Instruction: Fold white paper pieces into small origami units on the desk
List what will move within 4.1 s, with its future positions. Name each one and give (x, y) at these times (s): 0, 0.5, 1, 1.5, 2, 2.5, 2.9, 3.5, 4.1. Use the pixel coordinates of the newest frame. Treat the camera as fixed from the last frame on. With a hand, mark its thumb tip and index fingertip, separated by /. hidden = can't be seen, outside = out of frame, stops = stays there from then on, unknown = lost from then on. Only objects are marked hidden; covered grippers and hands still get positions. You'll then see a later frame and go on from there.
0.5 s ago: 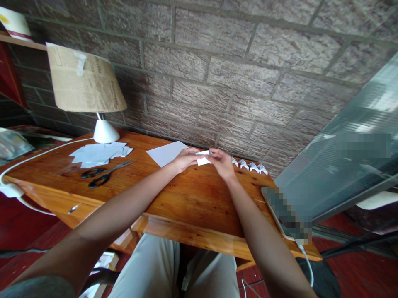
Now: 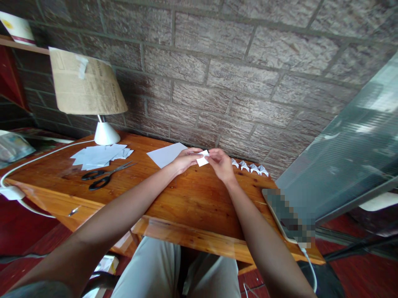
right hand: (206, 156)/(208, 152) (200, 163)/(201, 158) (205, 157)/(205, 159) (207, 154)/(209, 150) (207, 155)/(207, 155) (207, 155)/(207, 154) (206, 156)/(206, 155) (207, 155)/(207, 154) (205, 158)/(205, 156)

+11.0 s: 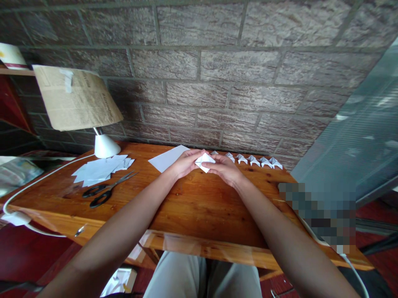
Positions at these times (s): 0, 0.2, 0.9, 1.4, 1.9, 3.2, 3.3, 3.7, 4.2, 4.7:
small folded white paper: (205, 161) (205, 162) (209, 157) (210, 161) (212, 160) (213, 162) (213, 163) (213, 162) stops
left hand: (205, 151)/(208, 153) (208, 153)/(208, 155) (210, 155)/(209, 154) (213, 159)/(212, 159) (212, 158)/(212, 157) (213, 159)/(213, 160) stops
right hand: (203, 165)/(204, 160) (203, 165)/(205, 161) (205, 161)/(208, 157) (212, 153)/(210, 155) (213, 152)/(211, 153) (212, 154)/(211, 156) (213, 153)/(210, 155) (213, 152)/(210, 154) stops

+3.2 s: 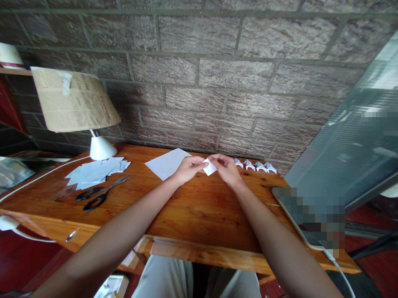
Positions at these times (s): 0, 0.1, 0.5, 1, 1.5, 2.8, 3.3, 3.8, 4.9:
small folded white paper: (210, 166) (210, 167) (209, 166) (210, 164) (210, 164) (203, 160) stops
left hand: (210, 164)/(210, 164) (210, 164)/(210, 163) (210, 164)/(209, 161) (210, 165)/(209, 165) (211, 164)/(210, 164) (203, 156)/(204, 156) (203, 156)/(205, 156) (205, 159)/(205, 157) (206, 159)/(205, 158)

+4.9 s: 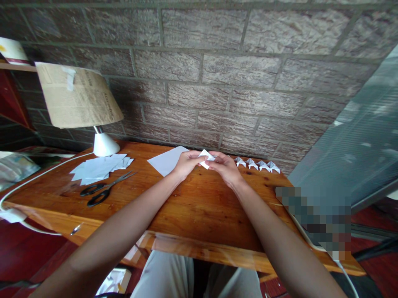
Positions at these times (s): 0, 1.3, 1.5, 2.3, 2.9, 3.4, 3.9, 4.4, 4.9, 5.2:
right hand: (207, 162)/(208, 153) (208, 160)/(208, 154) (209, 159)/(209, 152) (208, 160)/(209, 154) (209, 160)/(208, 155) (213, 157)/(210, 156) (212, 158)/(210, 158) stops

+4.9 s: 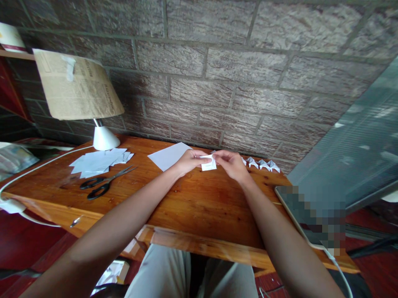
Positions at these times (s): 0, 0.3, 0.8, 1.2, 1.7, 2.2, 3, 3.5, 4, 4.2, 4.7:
small folded white paper: (209, 162) (208, 162) (208, 161) (208, 162) (208, 156) (209, 156) (208, 155) (207, 148) (207, 149) (208, 152) (212, 158)
left hand: (212, 160)/(211, 160) (212, 160)/(211, 158) (212, 161)/(212, 159) (212, 161)/(212, 159) (212, 156)/(209, 149) (212, 157)/(209, 151) (210, 153)/(210, 152) (207, 149)/(205, 147) (208, 151)/(207, 153) (210, 153)/(210, 154) (214, 156)/(211, 152)
right hand: (213, 156)/(211, 157) (213, 157)/(210, 156) (213, 157)/(211, 156) (213, 158)/(211, 158) (214, 153)/(213, 152) (216, 150)/(213, 155) (215, 150)/(213, 155) (210, 154)/(208, 159) (205, 156)/(206, 164) (213, 153)/(216, 150) (215, 156)/(214, 155)

